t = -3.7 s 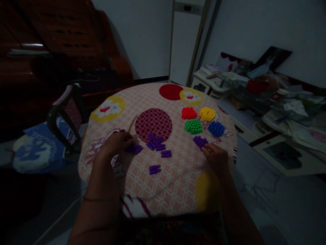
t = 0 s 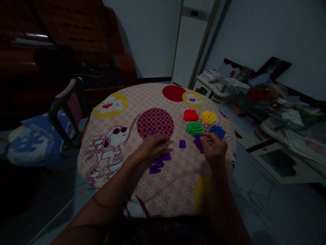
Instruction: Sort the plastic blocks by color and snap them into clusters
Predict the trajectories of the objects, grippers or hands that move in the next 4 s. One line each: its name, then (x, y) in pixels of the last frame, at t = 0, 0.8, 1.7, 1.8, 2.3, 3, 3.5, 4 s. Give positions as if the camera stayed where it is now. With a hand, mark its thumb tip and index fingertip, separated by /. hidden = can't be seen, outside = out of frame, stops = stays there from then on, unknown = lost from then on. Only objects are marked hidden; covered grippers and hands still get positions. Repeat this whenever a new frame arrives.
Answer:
purple plastic block: (166, 157) (166, 157) (166, 157) (166, 157) (166, 157) (173, 161) (186, 160) (193, 148)
left hand: (168, 146)/(170, 142) (166, 144)/(169, 142) (164, 144)/(167, 141) (165, 144)/(167, 142) (164, 143)/(166, 141) stops
right hand: (200, 138)/(199, 137) (192, 141)/(192, 140) (200, 149)/(200, 151) (201, 149)/(201, 151) (193, 148)/(192, 149) (172, 162)/(174, 161) (187, 160)/(185, 159) (195, 147)/(195, 150)

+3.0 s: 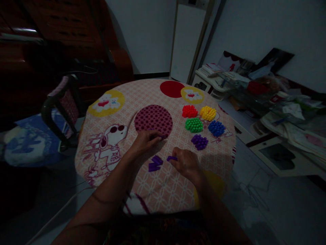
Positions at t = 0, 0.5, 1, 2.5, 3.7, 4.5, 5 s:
purple plastic block: (154, 167) (154, 167) (154, 167) (154, 167) (149, 169) (204, 152) hidden
purple plastic block: (172, 159) (185, 157) (192, 145) hidden hidden hidden hidden
purple plastic block: (157, 160) (157, 160) (157, 160) (187, 150) hidden hidden hidden
handful of purple blocks: hidden hidden hidden (161, 138) (161, 138) (160, 137) (154, 138)
left hand: (162, 138)/(163, 138) (161, 139)/(163, 138) (161, 139)/(163, 138) (160, 138)/(162, 138) (159, 137)/(161, 137) (159, 136)/(160, 135) (149, 130)/(151, 127)
right hand: (171, 160)/(173, 158) (186, 157)/(184, 156) (194, 144)/(194, 147) (188, 151)/(189, 154) (154, 173)/(151, 170) (206, 155)/(205, 153) (204, 149)/(205, 152)

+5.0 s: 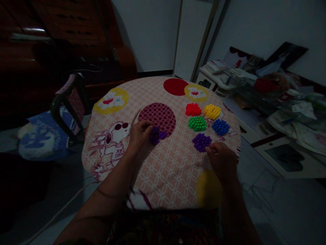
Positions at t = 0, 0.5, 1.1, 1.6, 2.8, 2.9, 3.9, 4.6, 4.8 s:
handful of purple blocks: (157, 135) (172, 142) (169, 143) (168, 142) (178, 146) (178, 147) hidden hidden hidden
left hand: (152, 127)/(154, 125) (169, 145)/(172, 140) (167, 144)/(172, 139) (170, 146)/(173, 141) (178, 150)/(181, 137) (178, 152)/(182, 138) (176, 147)/(180, 143) (166, 145)/(163, 142) (165, 152)/(161, 148)
right hand: (207, 148)/(208, 151) (177, 150)/(177, 145) (178, 151)/(180, 147) (195, 157)/(192, 154) (179, 151)/(177, 144) (178, 151)/(176, 145) (192, 148)/(189, 148) (196, 141)/(194, 143) (187, 148)/(187, 151)

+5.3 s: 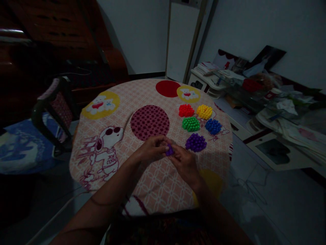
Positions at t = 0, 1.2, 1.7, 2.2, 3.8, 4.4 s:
red block cluster: (186, 111) (186, 111) (186, 111) (186, 111) (177, 110) hidden
yellow block cluster: (204, 112) (204, 112) (204, 112) (204, 112) (189, 111) (168, 129)
green block cluster: (191, 124) (191, 124) (191, 124) (191, 124) (170, 113) hidden
purple block cluster: (196, 142) (196, 142) (196, 142) (200, 142) (155, 144) hidden
left hand: (171, 149)/(170, 146) (189, 133)/(188, 133) (189, 132)/(189, 133) (193, 147)/(194, 141) (162, 121)/(162, 108) (175, 110)/(177, 107)
right hand: (170, 156)/(168, 147) (184, 154)/(179, 154) (185, 156)/(180, 157) (225, 136)/(226, 133) (188, 106)/(187, 108) (178, 118)/(174, 115)

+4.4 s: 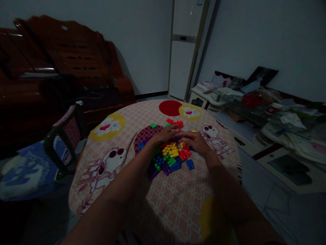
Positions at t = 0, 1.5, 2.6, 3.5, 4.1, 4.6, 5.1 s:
left hand: (178, 130)/(180, 126) (141, 151)/(135, 140) (175, 168)/(179, 160) (173, 163)/(175, 161) (198, 151)/(200, 152) (205, 147)/(210, 147) (171, 122)/(173, 122)
right hand: (182, 139)/(177, 135) (155, 143)/(150, 137) (168, 136)/(165, 135) (165, 120)/(163, 121) (165, 130)/(163, 130) (164, 142)/(162, 141) (167, 130)/(166, 131)

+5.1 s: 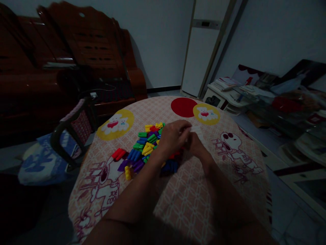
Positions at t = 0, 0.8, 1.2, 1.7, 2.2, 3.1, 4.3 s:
purple plastic block: hidden hidden hidden hidden hidden (192, 128) (204, 135)
left hand: (187, 129)/(189, 128) (156, 132)/(156, 130) (152, 132)/(152, 131) (164, 135)/(162, 132) (165, 136)/(166, 131) (176, 132)/(177, 129) (164, 134)/(164, 128)
right hand: (179, 136)/(178, 136) (201, 131)/(198, 129) (202, 132)/(201, 128) (196, 130)/(194, 127) (186, 133)/(183, 132) (195, 128)/(193, 129) (207, 125)/(204, 128)

